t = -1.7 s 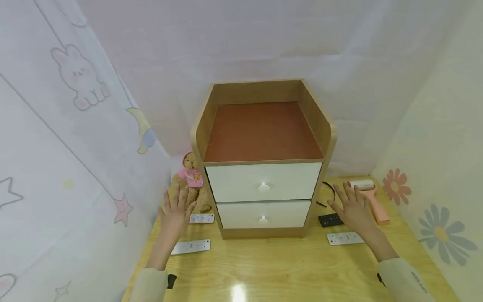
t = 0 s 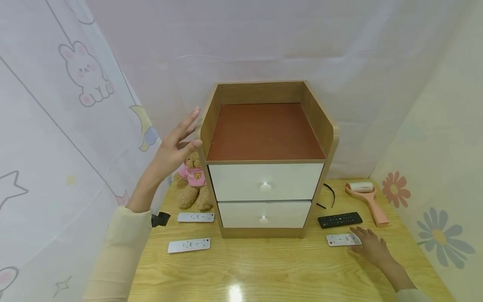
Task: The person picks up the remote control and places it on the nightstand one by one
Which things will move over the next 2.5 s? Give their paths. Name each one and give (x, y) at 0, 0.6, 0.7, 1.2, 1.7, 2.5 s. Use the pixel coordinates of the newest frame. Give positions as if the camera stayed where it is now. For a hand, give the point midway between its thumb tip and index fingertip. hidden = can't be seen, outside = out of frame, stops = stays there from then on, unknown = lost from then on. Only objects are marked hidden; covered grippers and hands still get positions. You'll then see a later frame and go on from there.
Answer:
white remote control: (345, 240) (345, 240) (345, 240) (345, 239) (344, 239) (347, 221)
right hand: (344, 239) (347, 243) (347, 243) (346, 241) (345, 241) (350, 225)

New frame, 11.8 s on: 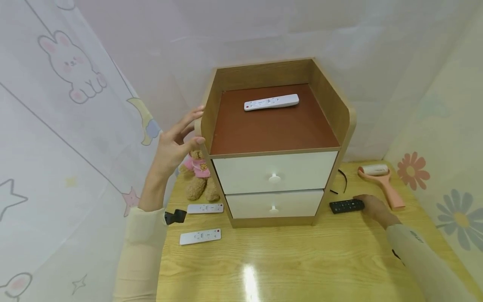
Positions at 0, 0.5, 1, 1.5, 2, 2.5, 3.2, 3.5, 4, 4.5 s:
black remote control: (351, 205) (351, 206) (352, 209) (357, 213) (362, 211) (366, 204) (372, 193) (377, 183) (382, 165) (393, 143)
right hand: (355, 205) (356, 206) (356, 210) (359, 215) (364, 215) (370, 209) (377, 198) (382, 189) (387, 171) (402, 149)

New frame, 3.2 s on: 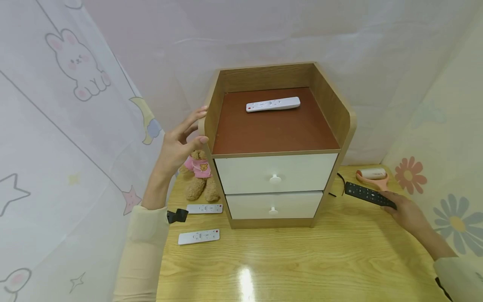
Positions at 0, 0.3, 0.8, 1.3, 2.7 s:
black remote control: (370, 195) (375, 185) (381, 168) (392, 146) (401, 90)
right hand: (375, 200) (380, 192) (385, 173) (400, 152) (413, 91)

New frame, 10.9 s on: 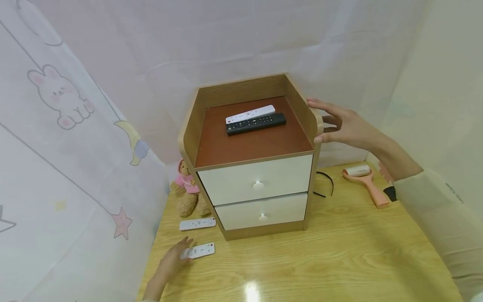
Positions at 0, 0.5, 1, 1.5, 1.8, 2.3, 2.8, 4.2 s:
white remote control: (195, 252) (196, 251) (197, 250) (197, 250) (195, 251) (190, 246) (183, 238) (163, 215)
left hand: (186, 250) (186, 255) (185, 254) (184, 255) (182, 257) (176, 252) (169, 244) (151, 225)

